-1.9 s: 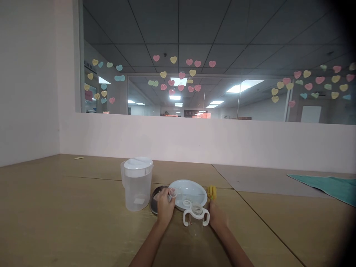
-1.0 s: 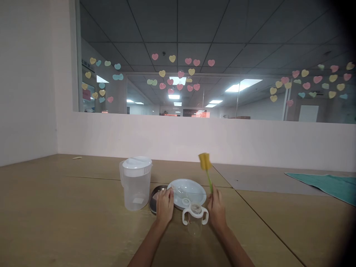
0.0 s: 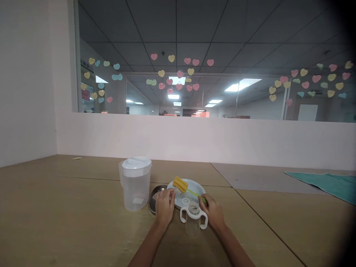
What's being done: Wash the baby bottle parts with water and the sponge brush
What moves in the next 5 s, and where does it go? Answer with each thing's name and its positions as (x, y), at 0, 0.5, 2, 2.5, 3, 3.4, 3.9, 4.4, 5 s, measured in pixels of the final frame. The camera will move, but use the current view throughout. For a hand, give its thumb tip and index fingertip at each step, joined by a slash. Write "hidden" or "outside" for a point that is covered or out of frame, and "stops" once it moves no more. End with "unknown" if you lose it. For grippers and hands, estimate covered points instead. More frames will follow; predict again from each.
clear bottle nipple with weighted straw: (175, 191) (175, 190) (171, 189) (162, 188) (161, 196) stops
left hand: (174, 192)/(175, 192) (172, 191)/(174, 192) (168, 190)/(168, 189) (161, 188)/(160, 190) (155, 201)/(160, 197) (155, 192)/(159, 189) (158, 190)/(162, 187) (160, 192)/(161, 183) (161, 199)/(167, 189)

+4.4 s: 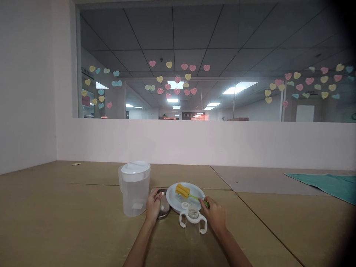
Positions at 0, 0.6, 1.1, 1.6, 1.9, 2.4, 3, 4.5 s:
clear plastic bottle cap: (179, 199) (179, 199) (179, 199) (182, 196) (183, 194) (179, 188) (170, 192) (168, 192)
left hand: (160, 197)/(160, 187) (161, 203)/(166, 193) (176, 200)/(181, 199) (183, 205)/(189, 196) (188, 201)/(186, 195) (177, 195)/(182, 193) (170, 200)/(178, 192) (167, 198)/(169, 186)

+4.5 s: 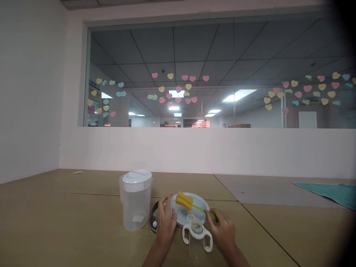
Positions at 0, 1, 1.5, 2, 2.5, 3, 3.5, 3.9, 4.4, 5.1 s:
yellow sponge brush with green handle: (194, 206) (193, 210) (194, 211) (194, 211) (195, 212) (195, 213) stops
clear plastic bottle cap: (171, 203) (178, 206) (180, 214) (178, 214) (182, 208) stops
left hand: (170, 210)/(172, 196) (173, 212)/(179, 201) (178, 214)/(178, 203) (176, 211)/(175, 200) (180, 214)/(181, 203) stops

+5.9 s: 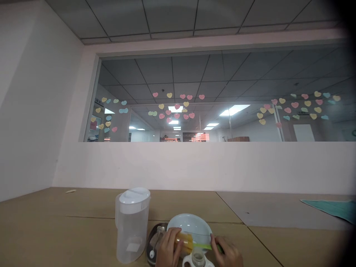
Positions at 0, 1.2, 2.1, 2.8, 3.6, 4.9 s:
yellow sponge brush with green handle: (195, 245) (200, 233) (202, 234) (206, 229) (208, 226) (202, 243)
clear plastic bottle cap: (182, 241) (163, 222) (163, 233) stops
white bottle collar ring: (193, 246) (193, 246) (193, 246) (193, 246) (193, 244) (163, 226)
left hand: (180, 239)/(182, 231) (166, 230)/(169, 219) (163, 240)/(163, 225) (181, 233)/(185, 229) (197, 246)/(194, 241) (164, 230)/(163, 224)
right hand: (213, 243)/(212, 239) (219, 234)/(219, 239) (220, 233)/(221, 241) (224, 230)/(223, 240) (226, 231)/(224, 239) (219, 234)/(220, 247)

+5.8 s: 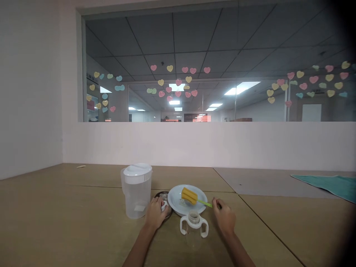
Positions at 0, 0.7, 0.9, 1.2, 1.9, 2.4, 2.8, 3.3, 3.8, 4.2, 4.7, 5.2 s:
left hand: (165, 206)/(164, 207) (183, 198)/(183, 199) unknown

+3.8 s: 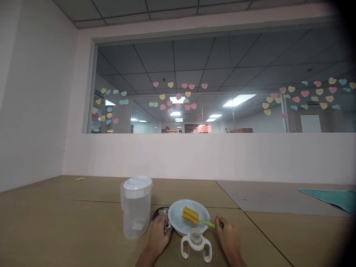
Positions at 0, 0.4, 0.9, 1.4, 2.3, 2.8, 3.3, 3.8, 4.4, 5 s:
white bottle collar ring: (168, 225) (168, 226) (169, 226) (169, 225) (166, 220) (164, 215) (162, 214) (161, 211) (162, 217) (167, 225)
left hand: (166, 229)/(168, 224) (167, 232)/(168, 228) (167, 231)/(168, 228) (170, 234)/(170, 235) (166, 226)/(170, 229) (167, 227)/(170, 221) (168, 229)/(169, 219) (164, 221)/(167, 217) (162, 220)/(163, 223) (164, 227)/(167, 228)

